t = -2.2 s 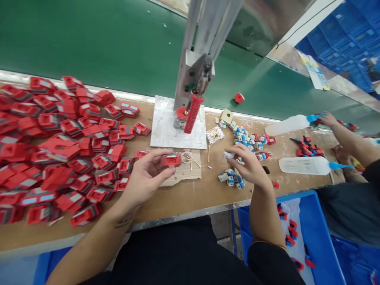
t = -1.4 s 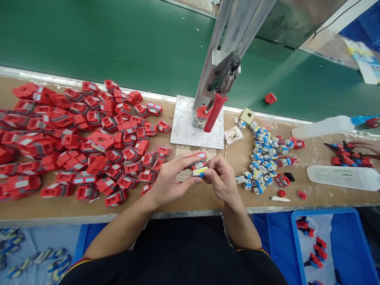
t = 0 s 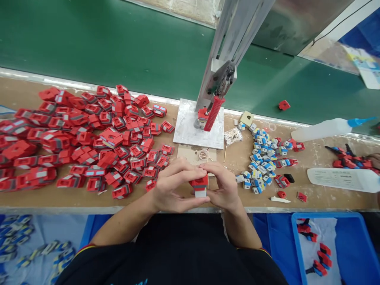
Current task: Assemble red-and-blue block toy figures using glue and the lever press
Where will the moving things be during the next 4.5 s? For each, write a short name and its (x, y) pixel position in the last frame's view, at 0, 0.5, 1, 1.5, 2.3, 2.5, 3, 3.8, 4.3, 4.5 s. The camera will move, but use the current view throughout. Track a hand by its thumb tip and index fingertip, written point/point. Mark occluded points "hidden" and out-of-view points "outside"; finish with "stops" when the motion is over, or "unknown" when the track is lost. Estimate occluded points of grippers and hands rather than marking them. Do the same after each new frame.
red toy body block: (199, 181) (212, 174) (170, 116) (198, 105) (195, 103) (190, 100) (185, 108) (191, 114) (202, 113) (204, 115)
blue, white and yellow toy head: (201, 192) (214, 187) (174, 126) (199, 115) (196, 111) (191, 108) (189, 117) (193, 123) (203, 122) hidden
red-and-blue toy figure: (202, 116) (202, 116) (202, 116) (202, 116) (207, 115) (215, 120) (280, 150) (251, 99) (262, 104) (262, 104)
red-handled press lever: (214, 114) (214, 114) (214, 114) (224, 120) outside stops
left hand: (211, 197)/(211, 175) (221, 188)/(223, 171) (191, 129)/(177, 112) (203, 120)/(194, 102) (201, 116)/(193, 100) (195, 113)/(186, 97) (192, 121)/(183, 102) (199, 127)/(194, 111) (203, 124)/(204, 111) (205, 125)/(206, 113)
right hand: (193, 185)/(195, 170) (201, 184)/(206, 167) (206, 158)/(210, 138) (214, 154)/(209, 135) (204, 122)/(208, 113) (210, 121)/(211, 118) (260, 145)/(243, 135) (241, 101)/(239, 95) (251, 80)/(255, 60) (292, 3)/outside

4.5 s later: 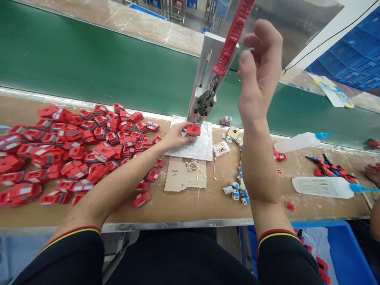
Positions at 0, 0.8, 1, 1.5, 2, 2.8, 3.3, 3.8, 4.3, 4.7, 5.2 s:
red-handled press lever: (234, 36) (212, 133) (208, 138) (208, 135) (206, 134) (199, 134) (200, 129) stops
red toy body block: hidden hidden hidden hidden hidden hidden hidden hidden (163, 156) (179, 155) (174, 165)
thin glue swab: hidden hidden hidden hidden hidden hidden hidden (199, 168) (192, 162) (193, 165) (195, 168)
left hand: (195, 139)/(196, 128) (194, 137)/(197, 128) (195, 137)/(197, 127) (195, 137)/(197, 127) (195, 136)/(198, 127) (193, 137)/(198, 129) (185, 139)/(187, 121) (162, 167)/(161, 164) (169, 158)/(169, 151) (185, 160)/(181, 149) (181, 170)/(177, 160)
right hand: (245, 58)/(245, 26) (201, 130)/(195, 119) (200, 137)/(194, 129) (203, 140)/(193, 136) (205, 139)/(194, 138) (188, 145)/(190, 142) (215, 146)/(213, 137) (202, 168)/(200, 170) (196, 163)/(192, 167) (193, 166)/(190, 169) (196, 167)/(193, 170)

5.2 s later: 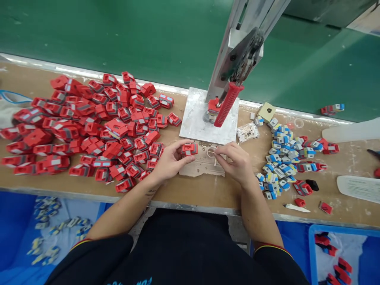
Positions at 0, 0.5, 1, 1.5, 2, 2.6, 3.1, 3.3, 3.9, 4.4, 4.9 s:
red toy body block: (189, 149) (195, 139) (201, 154) (203, 161) (201, 159) (196, 154) stops
thin glue swab: (214, 154) (215, 150) (223, 156) (214, 157) (217, 156) (221, 153) (222, 155) (215, 158) (213, 157) (213, 158) (216, 157)
left hand: (198, 156)/(194, 142) (204, 151)/(197, 133) (209, 164)/(206, 150) (212, 168)/(212, 158) (210, 166)/(209, 155) (205, 158)/(204, 149) (207, 160)/(205, 150) (209, 162)/(207, 151) (209, 162)/(207, 151) (208, 161)/(207, 151) (206, 160)/(206, 150)
right hand: (215, 153)/(212, 156) (214, 151)/(212, 155) (237, 156)/(243, 158) (222, 158)/(227, 161) (225, 156)/(229, 160) (225, 152)/(225, 156) (229, 155)/(234, 158) (222, 158)/(226, 161) (218, 158)/(224, 162) (218, 158)/(223, 162) (221, 156)/(226, 161)

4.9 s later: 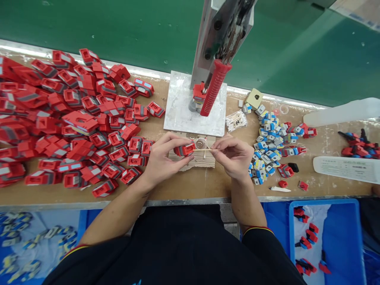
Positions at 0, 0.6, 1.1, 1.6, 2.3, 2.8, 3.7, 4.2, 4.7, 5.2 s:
red toy body block: (185, 149) (187, 152) (186, 151) (185, 151) (187, 153) (187, 152) (175, 136) (178, 140) (181, 144) (184, 143)
thin glue swab: (204, 150) (202, 150) (204, 151) (205, 151) (201, 152) (210, 151) (225, 144) stops
blue, white and yellow toy head: hidden hidden hidden hidden hidden hidden (247, 109) (268, 112) (209, 155) (195, 159)
left hand: (194, 153)/(193, 143) (197, 156)/(197, 146) (193, 155)/(195, 145) (192, 154)/(194, 145) (196, 157)/(197, 147) (196, 159)/(196, 147) (182, 143)/(174, 127) (185, 148)/(180, 132) (188, 153)/(190, 135) (185, 159)/(192, 139)
right hand: (209, 149)/(215, 153) (211, 150)/(216, 154) (209, 150)/(213, 156) (210, 150)/(214, 156) (207, 152)/(211, 156) (219, 151)/(224, 155) (252, 113)/(245, 107) (260, 121)/(266, 111) (199, 164)/(207, 146) (202, 153)/(197, 165)

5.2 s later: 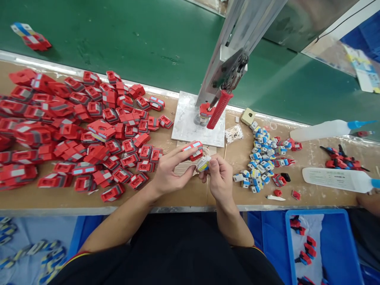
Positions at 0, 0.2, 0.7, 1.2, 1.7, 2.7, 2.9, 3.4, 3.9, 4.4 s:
red toy body block: (205, 109) (205, 109) (205, 109) (205, 109) (205, 109) (205, 109) (205, 109) (205, 109) (219, 145) (255, 161)
blue, white and yellow toy head: (203, 118) (203, 118) (203, 118) (203, 118) (203, 118) hidden hidden hidden (215, 156) (247, 170)
red-handled press lever: (219, 109) (219, 109) (219, 109) (219, 109) (219, 109) (218, 111) (224, 116) outside stops
red toy body block: (193, 150) (195, 152) (191, 157) (200, 170) (206, 177) (194, 131) (199, 123) (191, 134) (213, 169) (190, 122)
blue, white and yellow toy head: (203, 164) (203, 163) (199, 169) (202, 183) (205, 190) (191, 140) (199, 131) (184, 143) (201, 178) (186, 136)
left hand: (192, 165)/(200, 147) (193, 170)/(202, 151) (196, 174)/(198, 159) (198, 191)/(195, 156) (202, 197)/(203, 168) (187, 147)/(194, 131) (198, 139)/(203, 124) (182, 153)/(190, 132) (199, 197)/(209, 162) (185, 141)/(175, 110)
right hand: (211, 158)/(203, 170) (212, 156)/(203, 170) (205, 167)/(201, 175) (206, 190)/(200, 157) (205, 205)/(210, 166) (212, 140)/(204, 123) (220, 148)/(206, 132) unknown

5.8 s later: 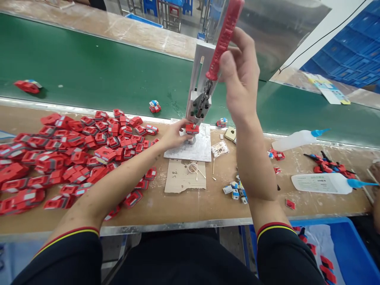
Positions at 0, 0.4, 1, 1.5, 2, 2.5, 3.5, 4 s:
red-handled press lever: (225, 38) (204, 132) (203, 135) (199, 139) (197, 131) stops
red toy body block: hidden hidden hidden hidden hidden (148, 145) (178, 164) (183, 172)
thin glue swab: hidden hidden hidden hidden hidden (197, 173) (197, 167) (190, 168)
left hand: (191, 137)/(192, 125) (191, 137)/(193, 126) (193, 138)/(194, 126) (192, 138)/(194, 127) (188, 139)/(192, 123) (147, 152)/(154, 145) (183, 172)/(179, 159) (189, 180)/(185, 167)
right hand: (222, 51)/(224, 22) (201, 123)/(194, 111) (197, 141)/(204, 130) (188, 148)/(194, 137) (207, 141)/(206, 132) (197, 180)/(195, 175) (198, 166)/(202, 168) (196, 167)/(203, 171)

